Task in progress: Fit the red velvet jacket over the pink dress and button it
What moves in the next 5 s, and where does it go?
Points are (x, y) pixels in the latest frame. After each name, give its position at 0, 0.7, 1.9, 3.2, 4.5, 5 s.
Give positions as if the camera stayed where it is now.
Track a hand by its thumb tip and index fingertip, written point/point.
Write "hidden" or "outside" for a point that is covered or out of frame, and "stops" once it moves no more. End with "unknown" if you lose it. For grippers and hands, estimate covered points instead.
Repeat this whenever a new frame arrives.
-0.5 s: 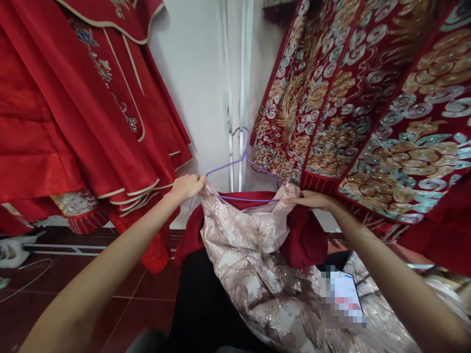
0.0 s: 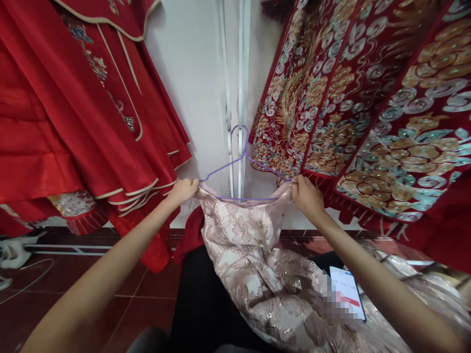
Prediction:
left hand: (197, 181)/(196, 191) (208, 188)/(214, 190) (206, 187)/(210, 194) (203, 178)/(204, 172) unknown
right hand: (295, 184)/(293, 179) (297, 207)/(294, 209) (282, 187)/(281, 173) (279, 181)/(276, 183) unknown

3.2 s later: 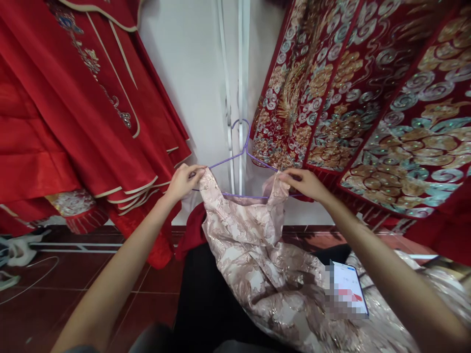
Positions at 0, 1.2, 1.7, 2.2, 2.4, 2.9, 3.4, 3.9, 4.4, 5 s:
red velvet jacket: (194, 231) hidden hidden (193, 223) (194, 223) (189, 220) (247, 184) (245, 184) (259, 199) (245, 196)
pink brocade dress: (263, 270) (257, 290) stops

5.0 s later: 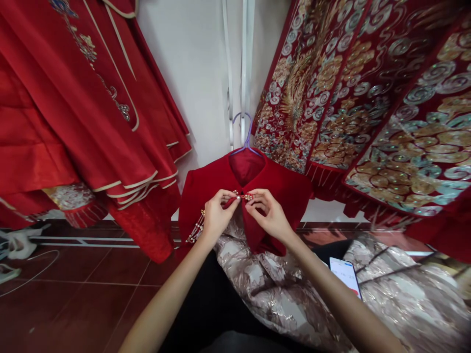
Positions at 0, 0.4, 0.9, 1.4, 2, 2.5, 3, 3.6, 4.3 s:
red velvet jacket: (250, 191) (250, 191) (248, 195) (247, 195) (246, 202) (245, 200) stops
left hand: (239, 199)/(237, 197) (239, 200)/(239, 197) (243, 202)/(243, 202) (245, 205)/(247, 199) (223, 214)/(240, 211) (227, 224)/(223, 218) (216, 215)/(213, 211) stops
right hand: (250, 207)/(252, 196) (249, 199)/(246, 195) (247, 199)/(249, 196) (249, 205)/(252, 192) (238, 231)/(236, 223) (230, 232)/(234, 224) (223, 210)/(221, 207) (221, 210)/(218, 207) (220, 207)/(216, 205)

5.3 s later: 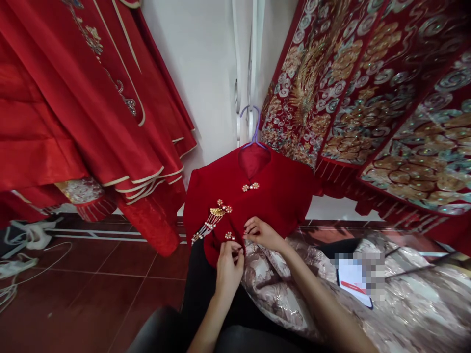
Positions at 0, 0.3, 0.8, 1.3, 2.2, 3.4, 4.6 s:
left hand: (241, 251)/(242, 247) (238, 249)/(232, 236) (236, 243)/(232, 235) (235, 239)/(232, 234) (230, 240)/(228, 236) (235, 239)/(233, 239) (225, 210)/(226, 207)
right hand: (244, 237)/(246, 227) (248, 238)/(248, 235) (238, 234)/(233, 230) (237, 234)/(233, 231) (247, 224)/(244, 224) (240, 238)/(237, 236) (251, 245)/(248, 242)

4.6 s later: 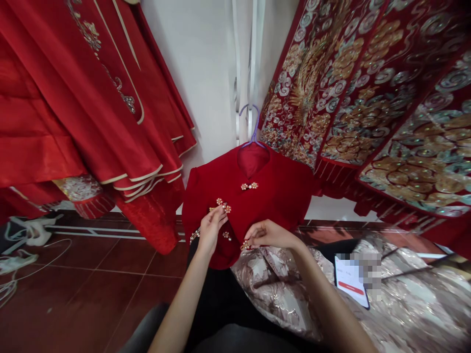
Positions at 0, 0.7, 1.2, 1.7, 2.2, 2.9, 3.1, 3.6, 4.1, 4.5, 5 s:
red velvet jacket: (247, 203) (250, 205) (254, 206) (252, 206) (252, 168) (201, 224) stops
pink brocade dress: (278, 292) (278, 292) (278, 292) (278, 292) (278, 292) (272, 262) (271, 262) (271, 267) (275, 267) (274, 266) (271, 261)
left hand: (223, 209)/(224, 206) (244, 196)/(246, 193) (254, 191)/(255, 191) (250, 189)/(243, 195) unknown
right hand: (248, 245)/(245, 241) (254, 250)/(249, 247) (266, 215)/(259, 211) (241, 177)/(250, 171) (285, 181)/(297, 169) (305, 176)/(302, 169) (308, 184)/(302, 178) (309, 215)/(301, 216) (335, 208)/(338, 201) (321, 179)/(315, 176) (298, 164)/(295, 169)

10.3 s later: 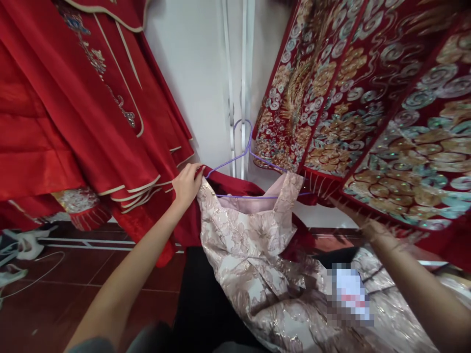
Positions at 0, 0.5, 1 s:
left hand: (202, 169)/(201, 165) (206, 170)/(206, 167) (211, 170)/(210, 168)

